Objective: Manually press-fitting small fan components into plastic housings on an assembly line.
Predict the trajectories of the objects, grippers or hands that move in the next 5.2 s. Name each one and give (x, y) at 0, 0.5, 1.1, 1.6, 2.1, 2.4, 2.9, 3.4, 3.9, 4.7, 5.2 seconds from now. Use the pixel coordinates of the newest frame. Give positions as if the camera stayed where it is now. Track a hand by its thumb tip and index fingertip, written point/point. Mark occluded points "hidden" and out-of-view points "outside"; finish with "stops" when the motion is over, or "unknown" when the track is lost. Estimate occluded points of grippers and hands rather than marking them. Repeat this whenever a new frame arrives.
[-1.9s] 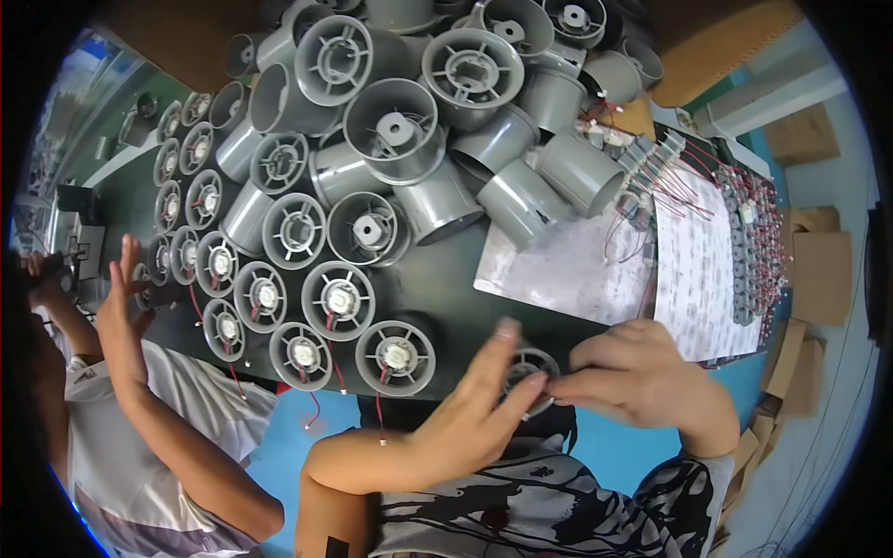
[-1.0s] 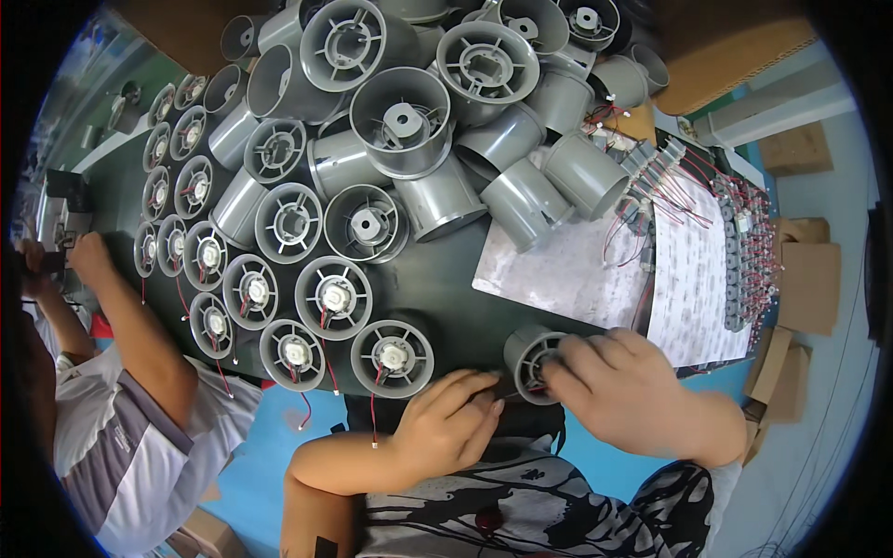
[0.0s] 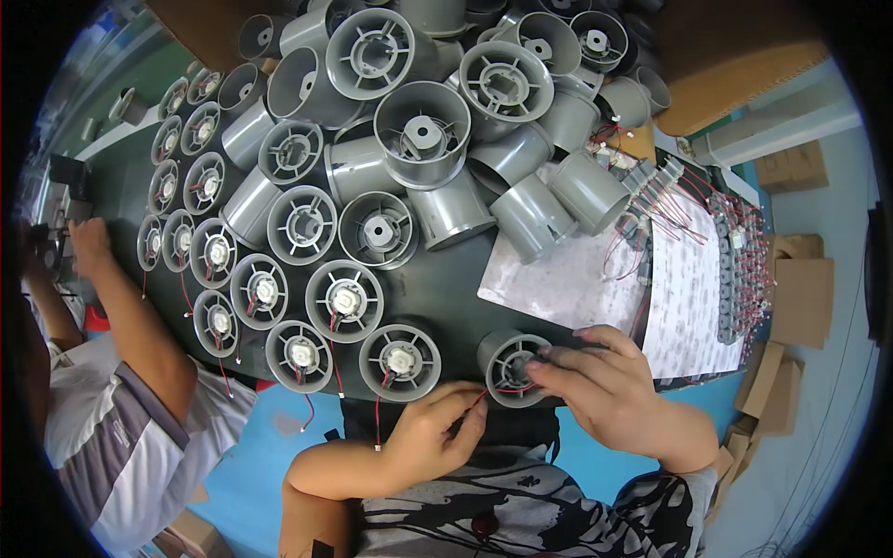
gray plastic fan housing: (516, 368) (488, 373) (490, 358) (345, 361) (317, 357) (317, 357) (309, 349) (297, 355) stops
gray plastic fan housing: (251, 208) (251, 208) (251, 208) (251, 208) (251, 208) (251, 198) (250, 176) (436, 366) (444, 370) (478, 373) (494, 364)
gray housing with fitted motor: (399, 361) (399, 361) (399, 361) (286, 359) (250, 359) (250, 359) (247, 350) (241, 346) stops
gray housing with fitted motor: (299, 356) (299, 356) (299, 356) (223, 362) (201, 353) stops
small motor with red wires: (537, 365) (496, 370) (489, 356) (410, 357) (320, 353) (320, 353) (312, 347) (299, 354) stops
left hand: (484, 412)/(483, 402) (457, 415)/(459, 402) (406, 435)/(280, 446) (333, 378)/(216, 358) (351, 427)/(252, 455) (393, 383)/(301, 406) (356, 341)/(301, 329) (463, 383)/(398, 335) (474, 388)/(396, 335) (482, 398)/(425, 333) (476, 395)/(466, 351)
right hand: (556, 396)/(539, 363) (510, 400)/(491, 374) (480, 425)/(459, 346) (334, 406)/(285, 354) (225, 281)/(185, 206) (261, 222)/(256, 150) (224, 181)/(267, 96) (519, 337)/(526, 315) (621, 278)/(630, 270) (507, 380)/(486, 354) (506, 369)/(498, 362)

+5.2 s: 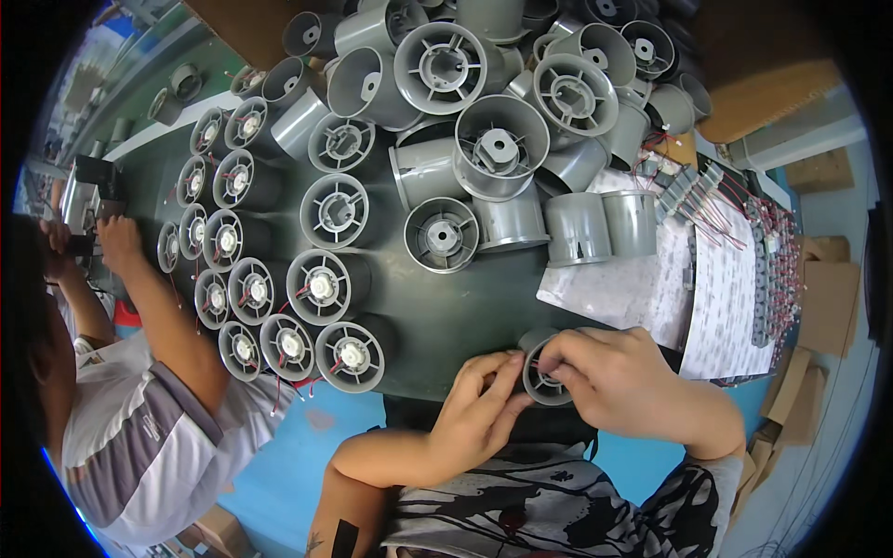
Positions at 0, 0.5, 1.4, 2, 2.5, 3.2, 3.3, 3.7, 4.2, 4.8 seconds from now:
gray plastic fan housing: (550, 367) (556, 353) (550, 361) (460, 331) (390, 293) stops
gray plastic fan housing: (578, 229) (578, 229) (578, 229) (578, 229) (557, 351) (584, 354) (577, 360) (567, 370) (557, 359) (564, 365)
small motor with red wires: hidden (580, 371) (551, 361) (455, 326) (391, 293) stops
left hand: (527, 398)/(522, 353) (505, 386)/(499, 384) (521, 389)/(509, 340) (483, 371)/(468, 348) (550, 389)/(542, 362) (513, 352)/(515, 362) (527, 383)/(508, 354) (549, 407)/(535, 336) (529, 399)/(526, 355) (532, 395)/(520, 388)
right hand: (562, 372)/(555, 365) (570, 396)/(560, 336) (557, 395)/(546, 356) (579, 303)/(604, 214) (628, 353)/(653, 284) (598, 394)/(590, 376) (585, 399)/(583, 383) (588, 398)/(581, 381) (587, 377)/(566, 359) (579, 414)/(562, 383)

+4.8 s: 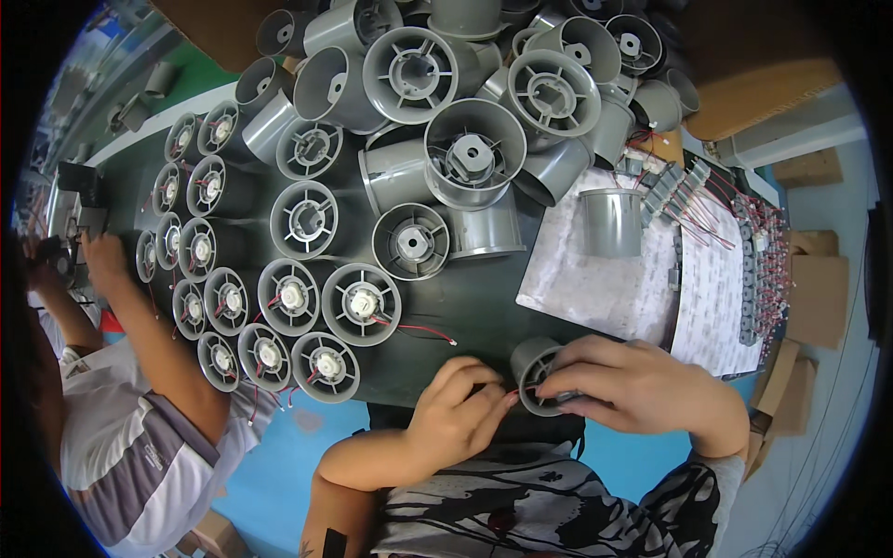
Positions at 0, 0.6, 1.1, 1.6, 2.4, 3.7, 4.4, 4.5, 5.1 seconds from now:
gray plastic fan housing: (544, 374) (556, 396) (554, 402) (573, 389) (431, 347) stops
gray plastic fan housing: (410, 241) (410, 241) (410, 241) (410, 241) (432, 235) (541, 386) (545, 386) (544, 386) (546, 378)
small motor with red wires: hidden (570, 413) (572, 403) (574, 394) (431, 346) stops
left hand: (514, 399)/(501, 392) (518, 415)/(507, 422) (559, 431)/(558, 385) (562, 411)/(554, 384) (491, 445)/(493, 457) (540, 401)/(523, 348) (539, 406)/(514, 342) (536, 407)/(523, 346) (525, 404)/(513, 356)
right hand: (562, 419)/(543, 390) (562, 424)/(565, 391) (564, 408)/(564, 382) (583, 409)/(583, 383) (461, 272)/(449, 252) (705, 229)/(691, 220) (581, 416)/(569, 405) (574, 411)/(560, 403) (581, 397)/(551, 383)

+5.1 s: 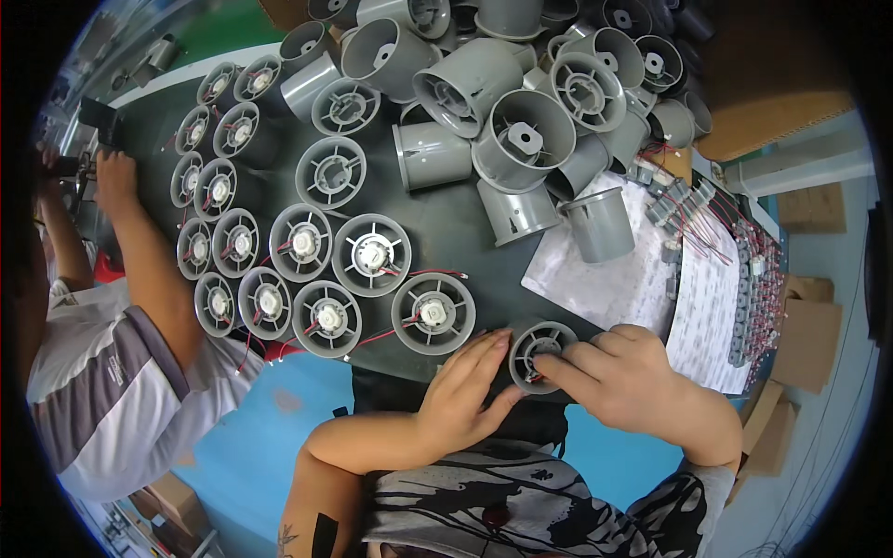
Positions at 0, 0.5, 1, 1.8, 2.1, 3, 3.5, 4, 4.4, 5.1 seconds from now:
gray plastic fan housing: (433, 312) (433, 312) (433, 312) (433, 312) (433, 312) (390, 319) (385, 312) stops
gray plastic fan housing: (543, 357) (544, 351) (571, 337) (524, 366) (525, 372) (468, 322) (470, 315) stops
gray plastic fan housing: (519, 209) (519, 209) (519, 209) (519, 209) (519, 209) (519, 209) (525, 297) (534, 364) (536, 367) (542, 362)
small motor with red wires: (433, 312) (433, 312) (433, 312) (433, 312) (433, 312) (391, 319) (386, 312) stops
small motor with red wires: hidden hidden hidden (569, 378) (562, 383) (468, 320) stops
left hand: (515, 391)/(510, 336) (523, 381)/(519, 349) (549, 356)/(540, 327) (499, 370)/(493, 365) (482, 382)/(482, 376) (454, 384)/(413, 322) (510, 452)/(515, 443) (540, 389)/(535, 349) (546, 391)/(513, 311) (520, 400)/(518, 327)
right hand: (573, 386)/(546, 366) (554, 380)/(556, 368) (561, 345)/(550, 333) (566, 393)/(563, 366) (562, 393)/(556, 358) (481, 370)/(478, 302) (559, 302)/(561, 281) (671, 248)/(674, 241) (630, 364)/(639, 337) (574, 380)/(560, 357)

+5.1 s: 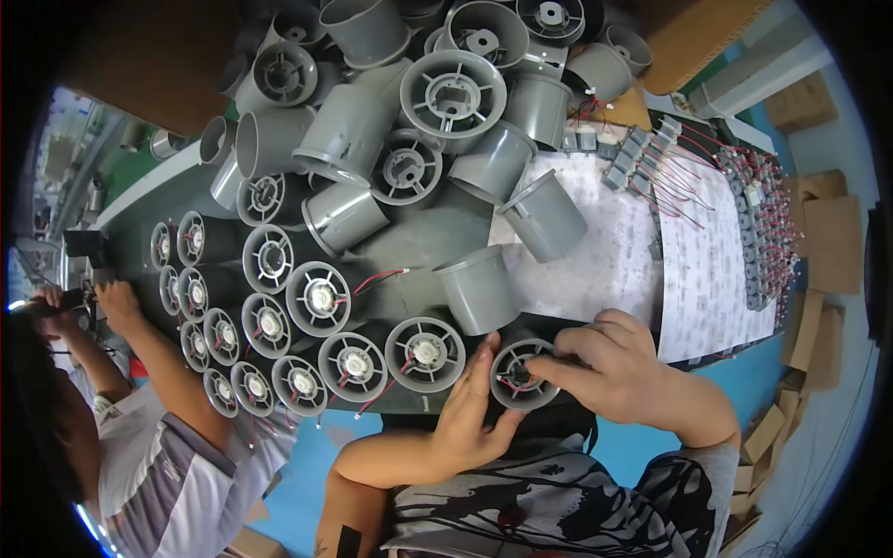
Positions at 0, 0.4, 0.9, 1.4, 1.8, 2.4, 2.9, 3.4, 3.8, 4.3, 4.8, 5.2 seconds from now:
gray plastic fan housing: (299, 385) (299, 385) (299, 385) (299, 385) (299, 385) (239, 347) (204, 330) stops
gray plastic fan housing: (318, 299) (318, 299) (318, 299) (318, 299) (318, 299) (265, 299) (226, 299) stops
gray plastic fan housing: (353, 367) (353, 367) (353, 367) (353, 367) (353, 367) (282, 363) (235, 376) stops
gray plastic fan housing: (426, 354) (426, 354) (426, 354) (426, 354) (426, 354) (319, 287) (270, 294) stops
gray plastic fan housing: (526, 372) (534, 369) (526, 387) (522, 392) (527, 385) (330, 359) (291, 366) stops
gray plastic fan housing: (477, 290) (477, 290) (477, 290) (477, 290) (477, 290) (477, 290) (477, 290) (489, 337) (492, 340) (465, 349) (481, 362) (489, 366)
gray housing with fitted motor: (253, 388) (253, 388) (253, 388) (253, 388) (253, 388) (208, 367) (190, 358) stops
gray housing with fitted motor: (220, 392) (220, 392) (220, 392) (220, 392) (220, 392) (179, 369) (170, 357) stops
small motor with red wires: (303, 384) (303, 384) (303, 384) (303, 384) (303, 384) (241, 345) (206, 330) stops
small motor with red wires: (322, 299) (322, 299) (322, 299) (322, 299) (322, 299) (270, 299) (230, 299) stops
small motor with red wires: (354, 365) (354, 365) (354, 365) (354, 365) (354, 365) (287, 360) (238, 375) stops
small motor with red wires: (426, 352) (426, 352) (426, 352) (426, 352) (426, 352) (324, 288) (274, 294) stops
small motor with red wires: hidden hidden (540, 387) (529, 398) (521, 386) hidden hidden (295, 363) stops
small motor with red wires: hidden hidden hidden hidden hidden hidden hidden hidden hidden hidden (607, 253) (639, 313)
cluster of small wired motors: (640, 156) (640, 156) (640, 156) (640, 156) (640, 156) (640, 156) (640, 156) (640, 156) (600, 186) (585, 244) stops
left hand: (521, 408)/(491, 345) (496, 393)/(492, 378) (492, 410)/(484, 408) (487, 412)/(483, 404) (464, 464)/(437, 445) (275, 358)/(193, 379) (253, 423)/(212, 434) (496, 403)/(441, 348) (503, 378)/(475, 355) (486, 375)/(442, 350) (500, 386)/(431, 332) (513, 390)/(431, 321)
right hand: (562, 385)/(536, 370) (546, 384)/(530, 371) (548, 403)/(548, 380) (542, 419)/(543, 395) (534, 426)/(512, 389) (352, 401)/(286, 376) (324, 435)/(234, 398) (515, 372)/(514, 353) (586, 207)/(609, 144) (601, 247)/(598, 212) (609, 263)/(604, 236) (613, 342)/(625, 300)

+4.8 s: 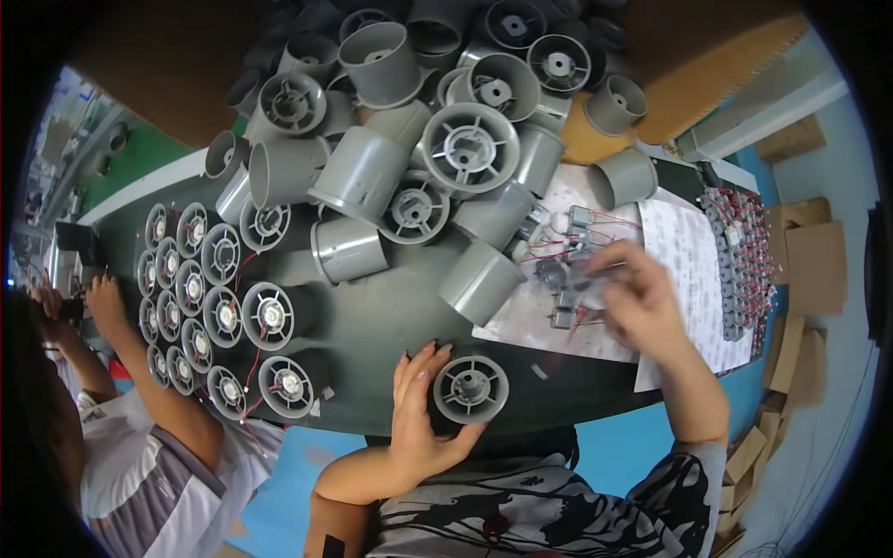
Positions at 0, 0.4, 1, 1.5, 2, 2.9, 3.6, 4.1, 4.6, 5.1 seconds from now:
gray plastic fan housing: (470, 389) (476, 393) (487, 397) (488, 395) (500, 390) (498, 412) (427, 378) (388, 367) stops
gray plastic fan housing: (480, 283) (480, 283) (480, 283) (480, 283) (480, 283) (480, 283) (480, 283) (494, 324) (481, 392) (486, 397)
small motor with red wires: (592, 290) (620, 347) hidden hidden hidden hidden (423, 378) (388, 366) stops
small motor with red wires: hidden hidden hidden hidden hidden hidden hidden (622, 268) (587, 340) (549, 402)
left hand: (486, 411)/(424, 360) (498, 416)/(425, 350) (501, 422)/(443, 357) (478, 428)/(453, 381) (466, 421)/(453, 429) (495, 452)/(465, 395) (442, 407)/(381, 364) (517, 351)/(504, 315) (497, 408)/(432, 371) (508, 408)/(457, 368)
right hand: (594, 300)/(590, 275) (595, 372)/(608, 335) (552, 424)/(532, 404) (537, 424)/(515, 422) (534, 423)/(510, 406) (523, 431)/(509, 406) (519, 393)/(513, 357) (592, 284)/(593, 263) (701, 295)/(702, 272) (553, 418)/(545, 399)

